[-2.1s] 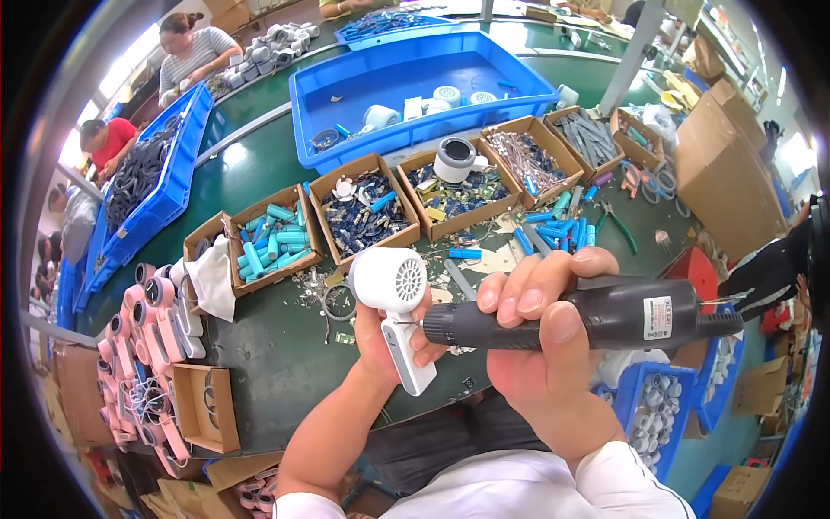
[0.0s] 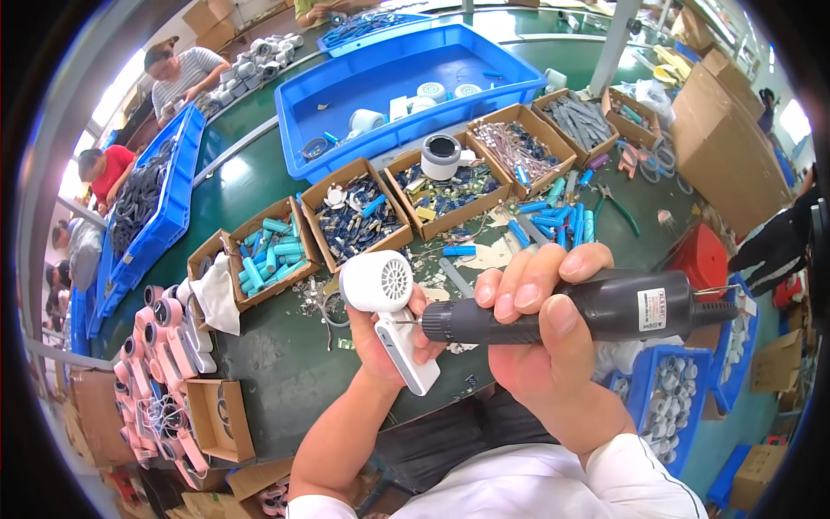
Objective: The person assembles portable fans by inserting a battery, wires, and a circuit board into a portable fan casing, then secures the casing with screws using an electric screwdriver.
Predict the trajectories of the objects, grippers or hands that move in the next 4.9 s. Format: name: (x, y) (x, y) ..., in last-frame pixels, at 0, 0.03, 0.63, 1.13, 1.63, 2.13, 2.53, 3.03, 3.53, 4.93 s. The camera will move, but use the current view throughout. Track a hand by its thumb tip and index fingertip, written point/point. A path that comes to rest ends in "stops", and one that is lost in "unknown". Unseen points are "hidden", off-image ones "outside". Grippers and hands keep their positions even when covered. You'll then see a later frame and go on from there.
white portable fan: (388, 311) (387, 312) (420, 303) (435, 288) (426, 293) (427, 295) (391, 301) (404, 327) (433, 315) (392, 273)
black electric screwdriver: (573, 311) (577, 310) (685, 254) (656, 226) stops
white fan handle cover: (416, 358) (415, 357) (431, 349) hidden hidden hidden (416, 334) (432, 368) (459, 358) (504, 297)
left hand: (343, 292)/(415, 307) (343, 292)/(416, 304) (371, 276)/(456, 279) (421, 309)/(441, 270) (425, 317)/(432, 269) (429, 307)/(428, 277) (378, 301)/(419, 250) (406, 331)/(452, 267) (439, 318)/(432, 277) (375, 280)/(378, 249)
right hand: (547, 309)/(578, 265) (551, 306)/(584, 263) (716, 247)/(691, 238) (673, 238)/(660, 247) (525, 327)/(535, 313) (462, 324)/(470, 308) (485, 279)/(486, 257) (428, 327)/(425, 319) (456, 325)/(455, 312) (497, 313)/(512, 274)

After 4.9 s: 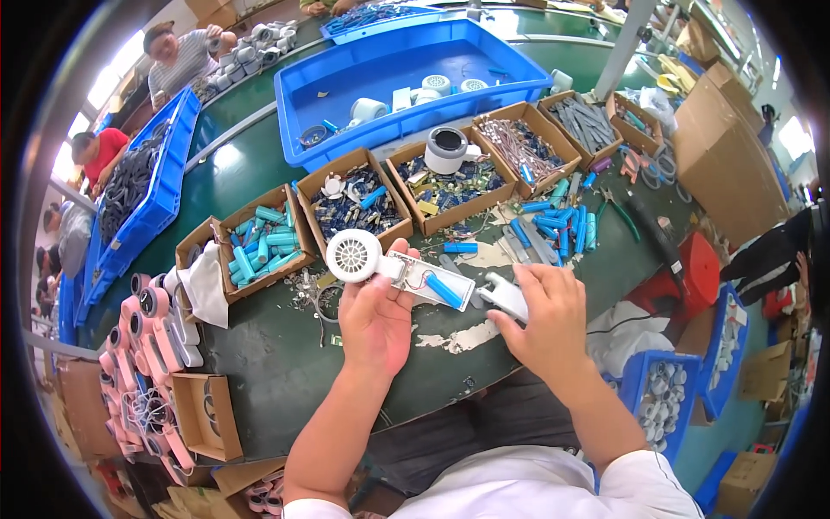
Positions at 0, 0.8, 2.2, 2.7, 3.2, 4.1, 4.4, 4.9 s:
white portable fan: (392, 269) (432, 277) (422, 273) (418, 276) (410, 273) (422, 285) stops
left hand: (374, 275)/(377, 243) (432, 309)/(414, 248) (428, 299)/(409, 246) (417, 300)/(413, 251) (415, 292)/(407, 250) (437, 304)/(416, 250) (413, 292)/(412, 257) (420, 283)/(412, 262)
right hand: (499, 313)/(517, 273) (449, 288)/(449, 267) (451, 316)/(455, 266) (448, 315)/(451, 270) (444, 307)/(447, 266) (448, 297)/(446, 273) (444, 298)/(442, 278) (447, 293)/(447, 269)

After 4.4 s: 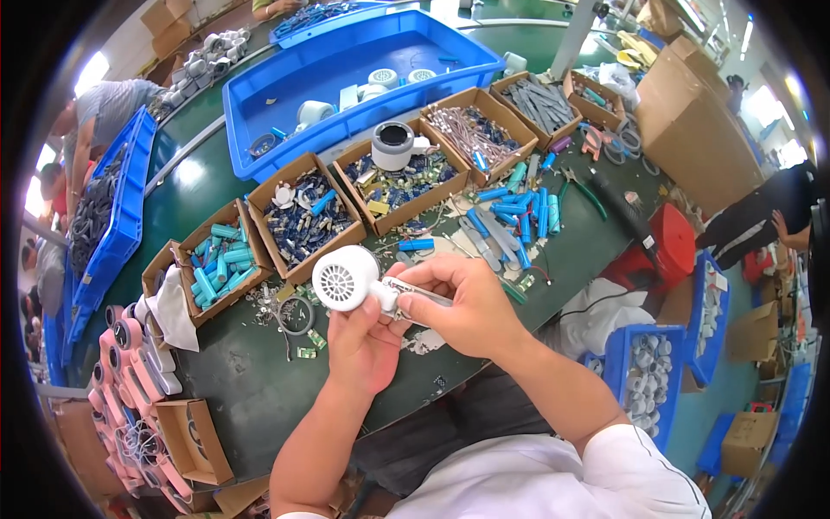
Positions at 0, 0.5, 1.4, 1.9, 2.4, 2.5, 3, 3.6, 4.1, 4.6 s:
white portable fan: (380, 293) (381, 286) (375, 315) (416, 412) (414, 409) (414, 408) (389, 341) (359, 281) (351, 277) (370, 283)
white fan handle cover: hidden hidden hidden (501, 284) (501, 284) (501, 284) (501, 284) (501, 284) (480, 294) (417, 290)
left hand: (371, 297)/(369, 260) (379, 286)/(370, 264) (389, 336)/(354, 277) (394, 410)/(391, 403) (391, 403)/(392, 397) (393, 401)/(393, 393) (407, 358)/(365, 296) (353, 287)/(341, 265) (346, 281)/(336, 266) (366, 291)/(348, 266)
right hand: (404, 300)/(401, 278) (408, 293)/(406, 268) (409, 326)/(418, 298) (465, 382)/(465, 374) (446, 379)/(451, 370) (447, 379)/(452, 370) (425, 354)/(440, 313) (467, 272)/(481, 240) (478, 318)/(489, 279) (424, 314)/(420, 278)

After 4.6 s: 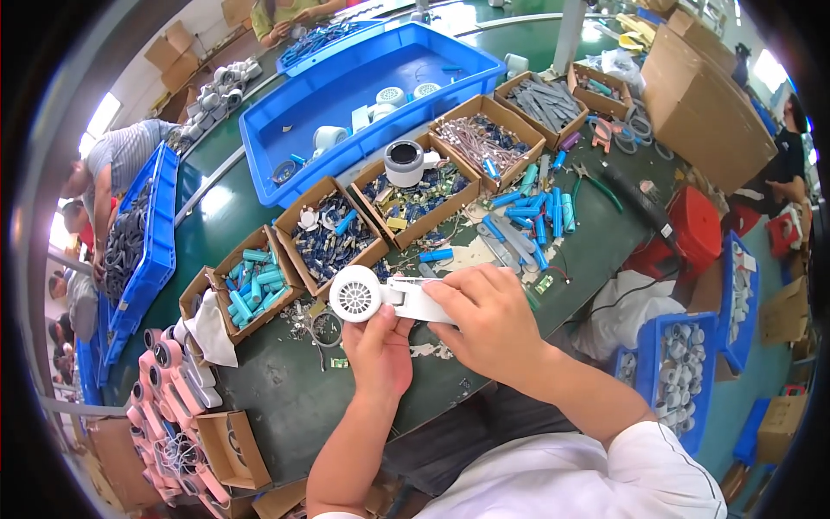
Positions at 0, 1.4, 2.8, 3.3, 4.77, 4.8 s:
white portable fan: (392, 296) (395, 306) (385, 315) (380, 315) (410, 322) (409, 322)
black electric screwdriver: (639, 201) (639, 201) (675, 187) (599, 227) (541, 237) (541, 235)
white fan handle cover: (425, 302) (454, 318) (415, 352) (405, 347) (414, 367) (413, 367)
left hand: (388, 304)/(371, 282) (394, 325)/(366, 283) (402, 316)/(395, 294) (387, 311)/(383, 272) (428, 320)/(424, 286) (427, 320)/(423, 286)
right hand: (442, 323)/(435, 289) (447, 330)/(449, 292) (718, 214)/(711, 209) (661, 216)/(594, 156) (573, 180)/(539, 162) (571, 180)/(537, 162)

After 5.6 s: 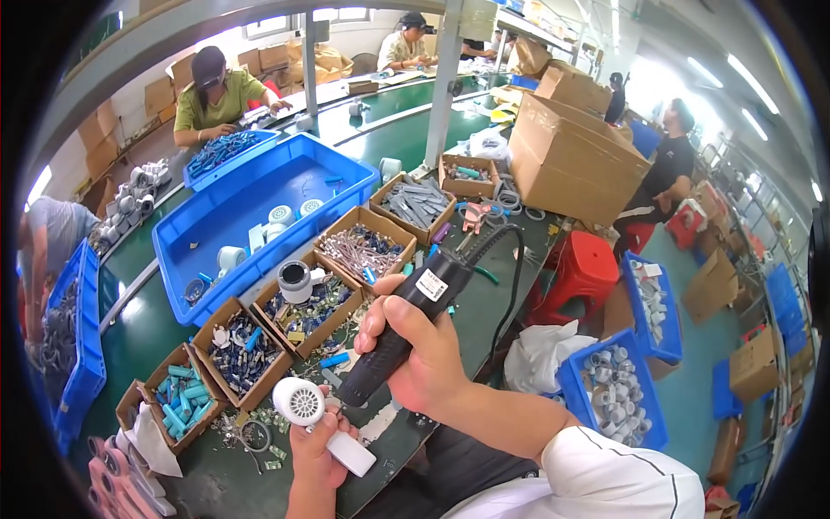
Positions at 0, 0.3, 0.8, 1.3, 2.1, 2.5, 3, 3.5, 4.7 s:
white portable fan: (320, 424) (312, 423) (318, 420) (322, 421) (322, 421) (323, 420) (328, 419) (247, 411) (310, 417)
black electric screwdriver: (406, 320) (410, 359) (404, 386) (384, 387) (369, 391) (383, 402) (385, 420) (398, 359) (402, 354)
white fan handle cover: (351, 453) (347, 451) (351, 450) (354, 450) (354, 450) (358, 449) (359, 451) (283, 422) (341, 444)
left hand: (333, 415)/(323, 388) (327, 413)/(315, 389) (340, 427)/(322, 383) (343, 427)/(324, 382) (343, 426)/(330, 389) (341, 427)/(330, 386) (346, 428)/(332, 387) (246, 407)/(239, 377) (325, 407)/(320, 396)
right hand: (393, 302)/(381, 285) (405, 377)/(382, 330) (529, 386)/(381, 328) (459, 397)/(357, 343) (391, 406)/(337, 340) (334, 427)/(341, 382) (335, 440)/(340, 402) (358, 366)/(371, 325) (381, 351)/(387, 303)

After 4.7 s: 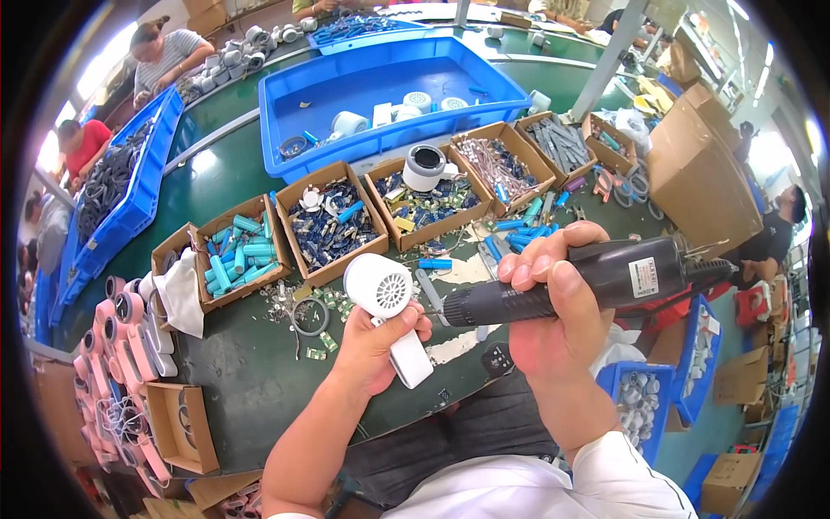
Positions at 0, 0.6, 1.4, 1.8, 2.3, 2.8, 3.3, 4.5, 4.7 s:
white portable fan: (390, 317) (390, 317) (392, 316) (396, 320) (403, 321) (374, 319) (393, 287) stops
black electric screwdriver: (573, 285) (571, 281) (566, 313) (533, 322) (505, 366) (586, 358) (644, 263) (620, 240) (620, 240)
white fan handle cover: (411, 358) (413, 359) (417, 360) (419, 364) (427, 370) (410, 368) (426, 325) hidden hidden
left hand: (414, 311)/(410, 297) (412, 308)/(409, 293) (415, 332)/(414, 296) (423, 341)/(413, 276) (430, 333)/(422, 309) (415, 332)/(374, 270) (412, 318)/(387, 273) (404, 309)/(361, 256) (407, 310)/(364, 257)
right hand: (557, 273)/(575, 224) (548, 269)/(567, 221) (543, 312)/(572, 250) (506, 331)/(529, 262) (488, 378)/(522, 337) (496, 367)/(531, 326) (679, 278)/(657, 274) (584, 304)/(598, 285) (558, 309)/(575, 287)

